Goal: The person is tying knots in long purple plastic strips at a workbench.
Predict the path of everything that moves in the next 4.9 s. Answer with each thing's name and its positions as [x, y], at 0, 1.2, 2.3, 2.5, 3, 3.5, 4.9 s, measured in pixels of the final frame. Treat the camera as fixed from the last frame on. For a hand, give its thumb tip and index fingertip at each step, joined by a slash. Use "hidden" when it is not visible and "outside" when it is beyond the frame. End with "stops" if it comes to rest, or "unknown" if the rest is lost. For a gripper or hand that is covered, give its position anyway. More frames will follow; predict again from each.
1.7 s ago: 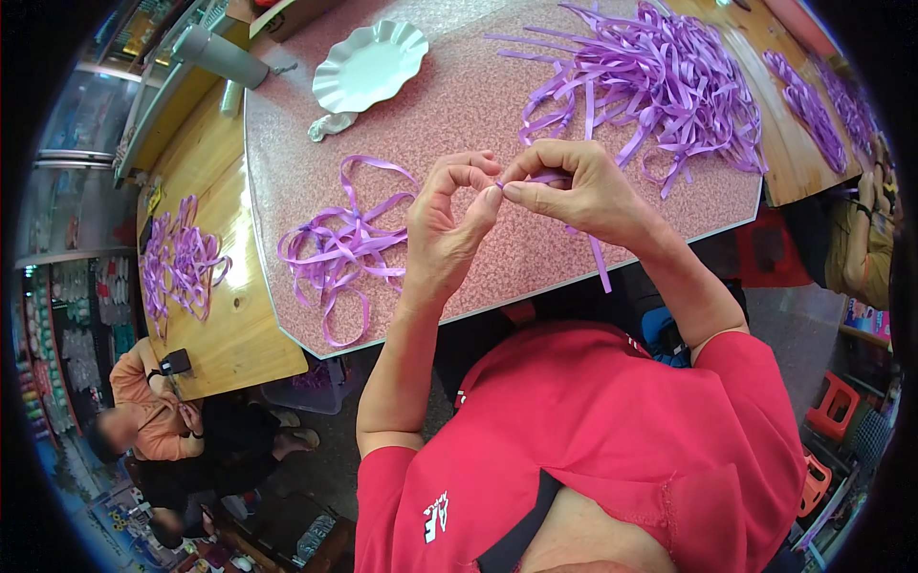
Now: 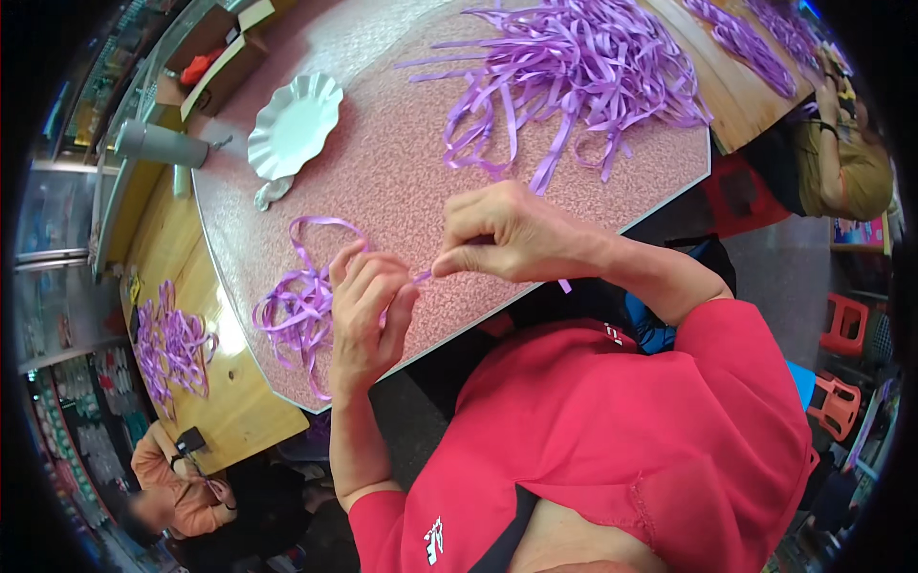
purple ribbon strip: [427, 275] [485, 167] [457, 206] [452, 209] [446, 226] [411, 238] [394, 224]
left hand: [416, 287]/[411, 286] [337, 269]/[343, 267] [389, 237]/[369, 205] [415, 245]/[415, 209] [404, 241]/[400, 243] [381, 222]/[417, 242] [386, 250]/[381, 238]
right hand: [447, 264]/[454, 255] [702, 33]/[680, 29] [418, 229]/[418, 222] [419, 228]/[418, 229] [419, 238]/[410, 227] [427, 241]/[414, 232] [416, 225]/[416, 222]

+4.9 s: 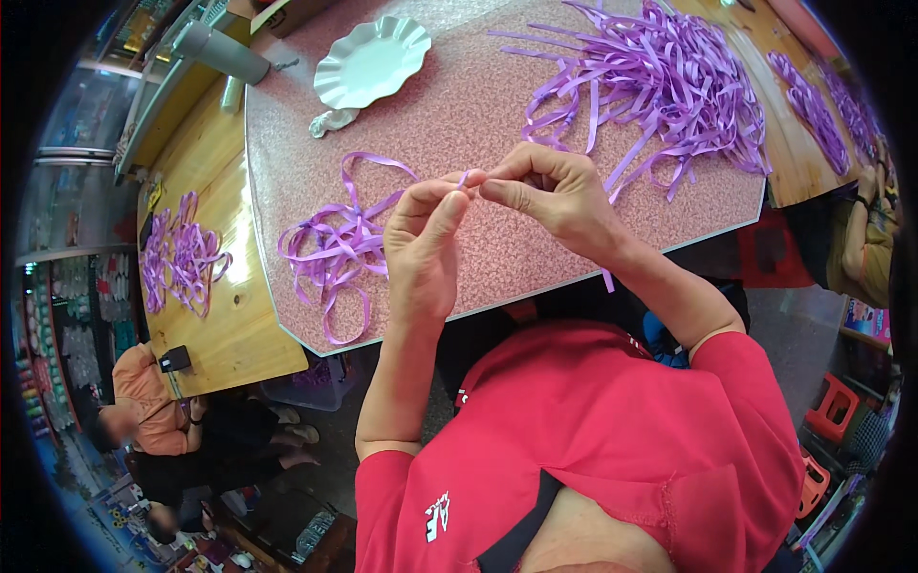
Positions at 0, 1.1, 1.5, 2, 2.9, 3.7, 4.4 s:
purple ribbon strip: [468, 179] [479, 183] [481, 186] [489, 184] [514, 184] [495, 178] [521, 186]
left hand: [455, 202]/[452, 189] [464, 189]/[470, 178] [479, 197]/[473, 183] [461, 185]/[462, 183] [475, 185]/[478, 183] [489, 188]/[482, 181] [475, 196]/[472, 193]
right hand: [489, 186]/[486, 184] [494, 197]/[491, 187] [494, 197]/[492, 183] [506, 164]/[508, 155] [498, 186]/[499, 171] [500, 177]/[496, 183] [499, 195]/[495, 183]

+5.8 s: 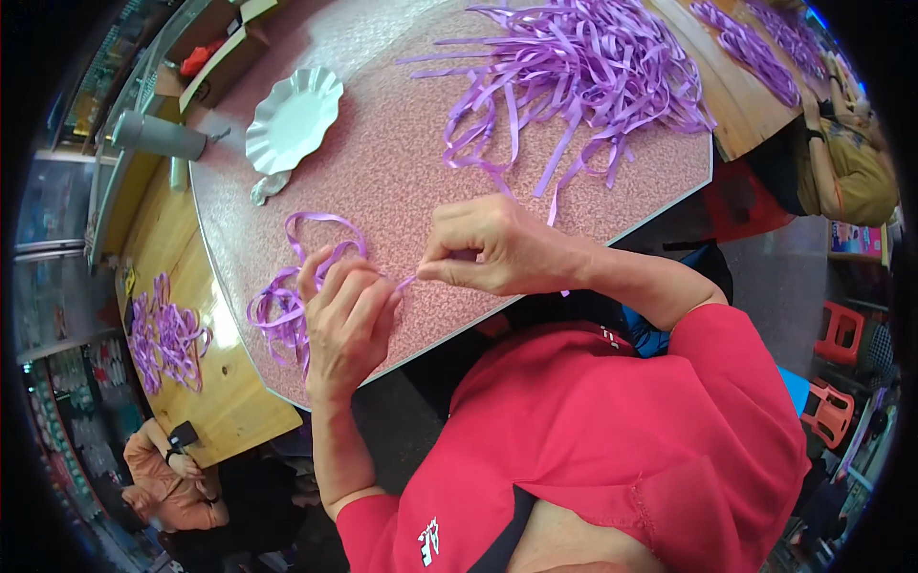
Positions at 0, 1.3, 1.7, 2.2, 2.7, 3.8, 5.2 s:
purple ribbon strip: [409, 281] [460, 228] [446, 236] [468, 243] [462, 269] [451, 201] [496, 140]
left hand: [397, 289]/[388, 288] [275, 331]/[300, 332] [250, 345]/[275, 338] [446, 279]/[429, 236] [429, 290]/[422, 281] [223, 293]/[217, 280] [285, 219]/[301, 182]
right hand: [428, 277]/[440, 265] [572, 118]/[565, 108] [554, 157]/[550, 144] [499, 239]/[493, 223] [499, 253]/[496, 257] [624, 110]/[608, 107] [735, 114]/[725, 97]

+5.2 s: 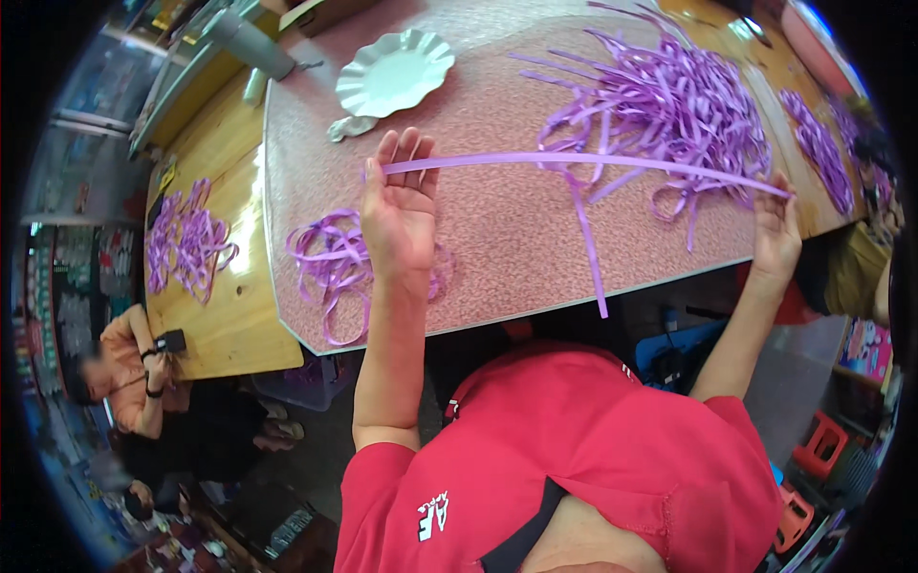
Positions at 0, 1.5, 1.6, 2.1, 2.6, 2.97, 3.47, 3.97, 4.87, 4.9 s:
purple ribbon strip: [588, 158] [539, 202] [540, 203] [535, 221] [535, 221] [532, 222] [532, 210] [528, 208] [528, 222] [527, 222]
left hand: [368, 160]/[395, 131] [526, 203]/[531, 186] [530, 209]/[535, 191] [515, 214]/[519, 195] [512, 213]/[516, 199] [515, 219]/[517, 208] [523, 220]/[523, 212] [526, 220]/[520, 214] [524, 231]/[518, 225] [523, 230]/[516, 226]
right hand: [792, 205]/[788, 187] [532, 208]/[523, 187] [532, 212]/[522, 190] [537, 206]/[528, 188] [552, 194]/[528, 168] [552, 189]/[536, 188] [554, 194]/[533, 194] [542, 209]/[539, 196] [543, 227]/[534, 212] [542, 228]/[534, 212]

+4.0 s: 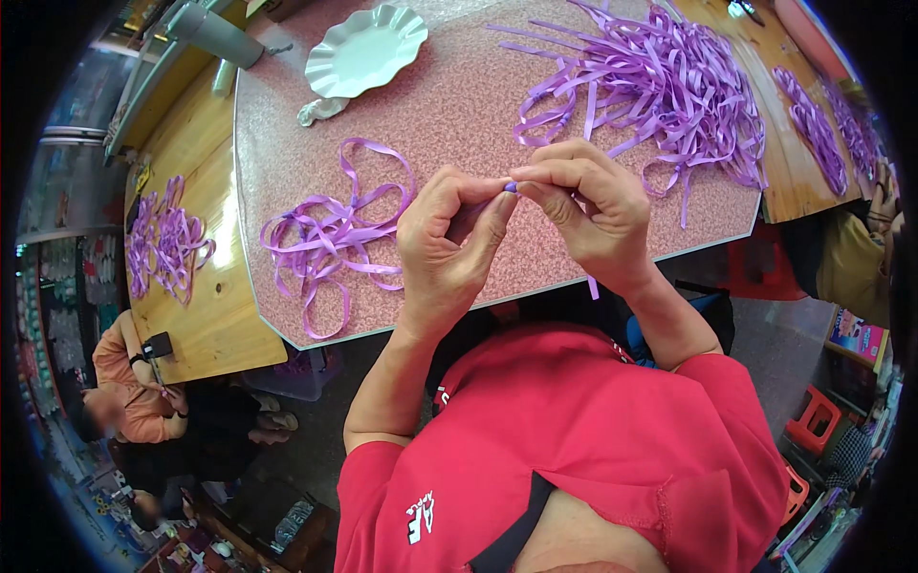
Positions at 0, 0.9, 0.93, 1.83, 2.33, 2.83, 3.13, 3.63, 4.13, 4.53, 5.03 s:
purple ribbon strip: [511, 188] [510, 203] [510, 203] [474, 189] stops
purple ribbon strip: [536, 132] [536, 132] [536, 132] [536, 132] [553, 144] [592, 179] [589, 137] [534, 124] [519, 140] [522, 140] [515, 123]
left hand: [509, 200]/[503, 194] [507, 212]/[500, 206] [505, 212]/[498, 207] [440, 253]/[457, 197] unknown
right hand: [527, 187]/[522, 174] [528, 208]/[518, 191] [527, 209]/[518, 192] [715, 399]/[688, 393] [584, 159]/[581, 147] [589, 170]/[586, 152] [626, 150]/[626, 140] [532, 163]/[525, 163] [522, 163]/[518, 175] [550, 147]/[546, 137] [482, 130]/[481, 123]

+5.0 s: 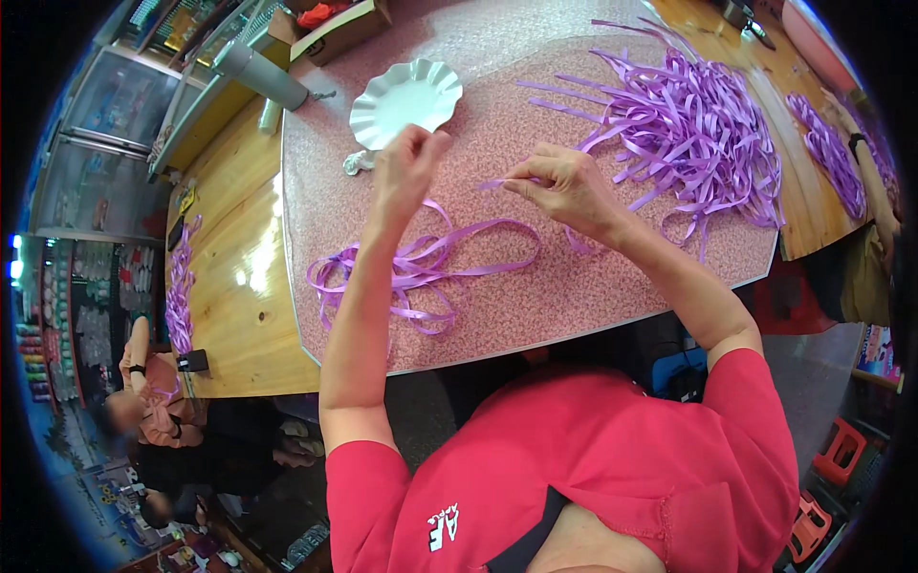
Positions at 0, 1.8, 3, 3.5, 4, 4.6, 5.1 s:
purple ribbon strip: [542, 182] [545, 185] [537, 181] [508, 187] [534, 177] [521, 176] [509, 179]
left hand: [449, 137]/[439, 145] [509, 188]/[495, 193] [503, 184]/[506, 195] [494, 205]/[485, 199] [508, 203]/[509, 198] [484, 185]/[497, 181] [497, 194]/[496, 196]
right hand: [513, 188]/[512, 181] [517, 190]/[514, 188] [525, 185]/[516, 179] [519, 184]/[514, 179] [515, 186]/[519, 202] [527, 171]/[518, 171] [519, 180]/[509, 173]

